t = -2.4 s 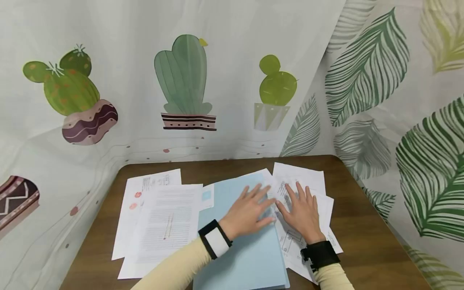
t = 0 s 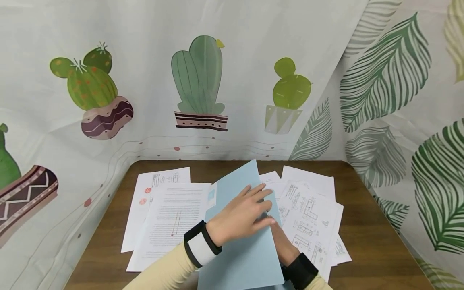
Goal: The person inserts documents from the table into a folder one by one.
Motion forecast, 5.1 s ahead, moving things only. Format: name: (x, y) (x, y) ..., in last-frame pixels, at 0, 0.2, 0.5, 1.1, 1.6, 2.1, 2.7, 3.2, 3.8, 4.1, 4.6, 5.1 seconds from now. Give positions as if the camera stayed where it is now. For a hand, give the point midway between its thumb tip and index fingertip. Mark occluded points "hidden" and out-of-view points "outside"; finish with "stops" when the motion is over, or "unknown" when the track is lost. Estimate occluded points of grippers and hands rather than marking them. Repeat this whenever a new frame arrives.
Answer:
light blue folder: (239, 235) (237, 235) (234, 236) (229, 238) (223, 237) (212, 236) (204, 239) stops
left hand: (265, 219) (261, 216) (248, 211) (217, 205) (187, 203) (157, 207) (143, 227) (149, 237) (180, 238) (196, 237) (203, 236) (202, 236)

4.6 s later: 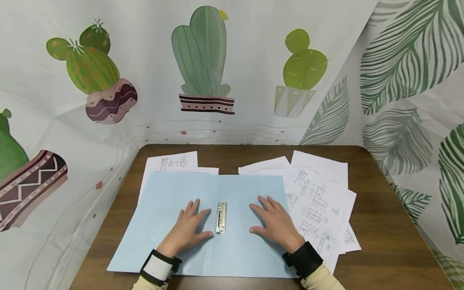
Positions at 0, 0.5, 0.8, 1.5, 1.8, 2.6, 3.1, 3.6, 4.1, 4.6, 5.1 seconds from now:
left hand: (208, 221) (208, 221) (212, 219) (213, 219) (213, 219) (215, 218) (216, 219) (214, 220) (214, 219) (215, 214) (216, 197)

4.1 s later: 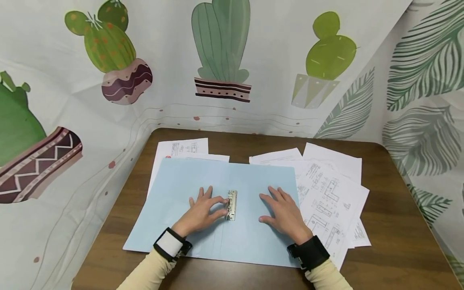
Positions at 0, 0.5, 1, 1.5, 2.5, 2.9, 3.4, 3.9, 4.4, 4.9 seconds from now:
left hand: (224, 208) (225, 203) (227, 186) (229, 180) (231, 180) (221, 189) (215, 208) unknown

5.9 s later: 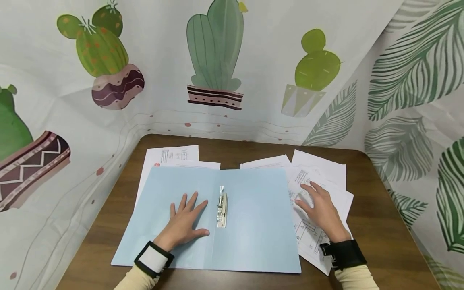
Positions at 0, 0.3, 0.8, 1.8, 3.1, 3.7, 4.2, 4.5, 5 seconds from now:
technical drawing sheet: (314, 213) (314, 213) (314, 213) (314, 213) (314, 213) (314, 213) (321, 215) (334, 211) (357, 186)
right hand: (296, 193) (307, 196) (323, 199) (335, 201) (349, 198) (344, 207) (351, 203) (368, 195) (400, 174)

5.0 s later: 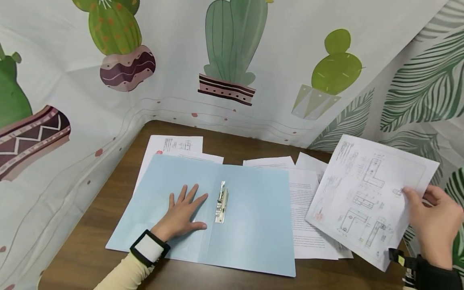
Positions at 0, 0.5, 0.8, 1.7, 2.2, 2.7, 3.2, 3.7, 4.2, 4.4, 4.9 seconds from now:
technical drawing sheet: (369, 197) (366, 183) (353, 186) (296, 209) (272, 214) (262, 216) (256, 215) stops
right hand: (411, 188) (406, 174) (389, 172) (320, 191) (295, 192) (282, 193) (277, 191) (276, 189) (282, 192) stops

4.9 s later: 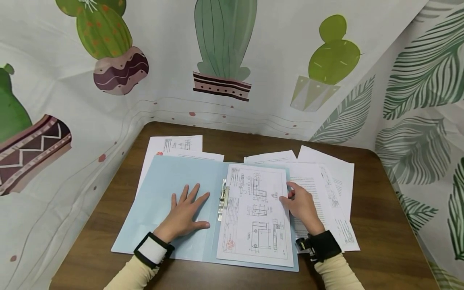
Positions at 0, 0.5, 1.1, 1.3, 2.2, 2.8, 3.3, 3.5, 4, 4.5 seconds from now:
right hand: (281, 190) (280, 191) (283, 188) (290, 185) (324, 191) (325, 195) (321, 197) stops

